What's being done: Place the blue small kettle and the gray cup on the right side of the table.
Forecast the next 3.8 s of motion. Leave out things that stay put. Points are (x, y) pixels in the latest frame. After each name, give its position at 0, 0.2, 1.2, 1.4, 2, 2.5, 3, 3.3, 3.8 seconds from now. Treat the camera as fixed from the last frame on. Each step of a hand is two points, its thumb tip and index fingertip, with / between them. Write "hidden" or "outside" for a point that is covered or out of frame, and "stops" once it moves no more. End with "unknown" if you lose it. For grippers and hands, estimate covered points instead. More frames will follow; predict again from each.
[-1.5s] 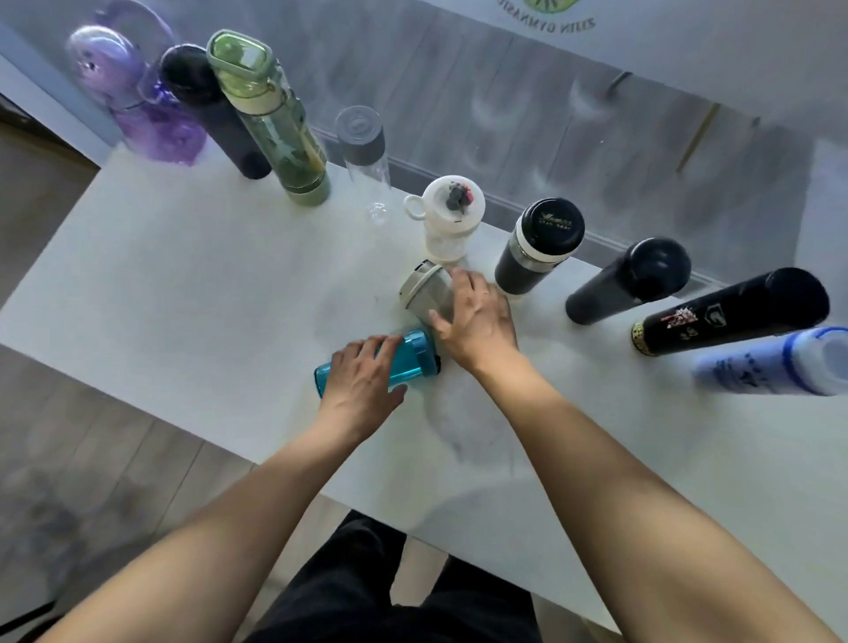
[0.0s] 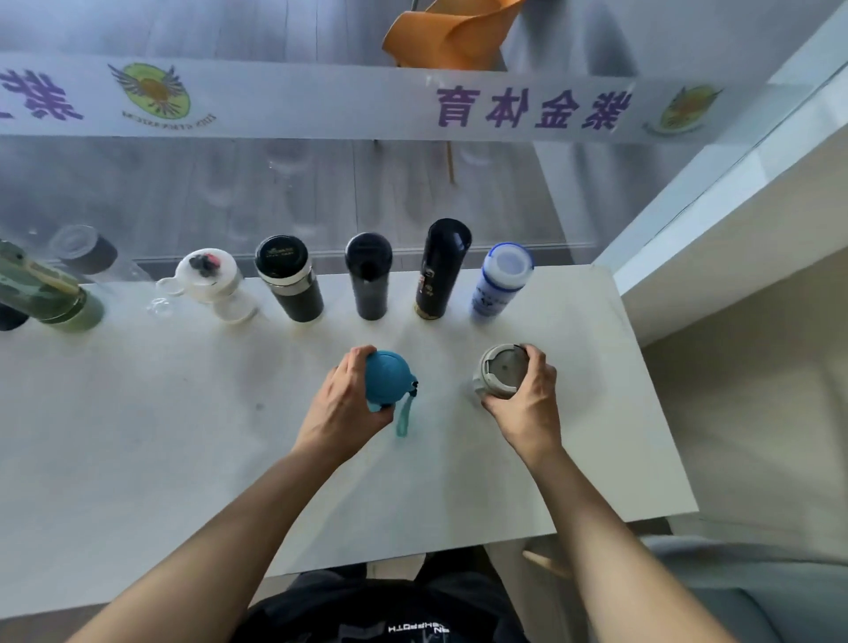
small teal-blue bottle: (386, 381) (425, 377) (536, 354) (536, 354) (536, 354) (536, 354) (570, 342) (626, 301) (627, 271)
gray lidded cup: (500, 373) (527, 360) (578, 320) (573, 303) (552, 274) stops
left hand: (398, 409)/(380, 356) (442, 405)/(423, 353) (526, 294)/(528, 243) (524, 288)/(533, 245) (521, 286)/(531, 240) (529, 281)/(529, 239) (547, 287)/(549, 252) (581, 282)/(593, 239) (577, 281)/(595, 242)
right hand: (480, 392)/(522, 348) (512, 378)/(551, 335) (576, 338)/(608, 289) (572, 318)/(599, 271) (556, 289)/(583, 242) (552, 346)/(563, 306) (561, 362)/(578, 307) (612, 314)/(638, 284) (616, 281)/(642, 249)

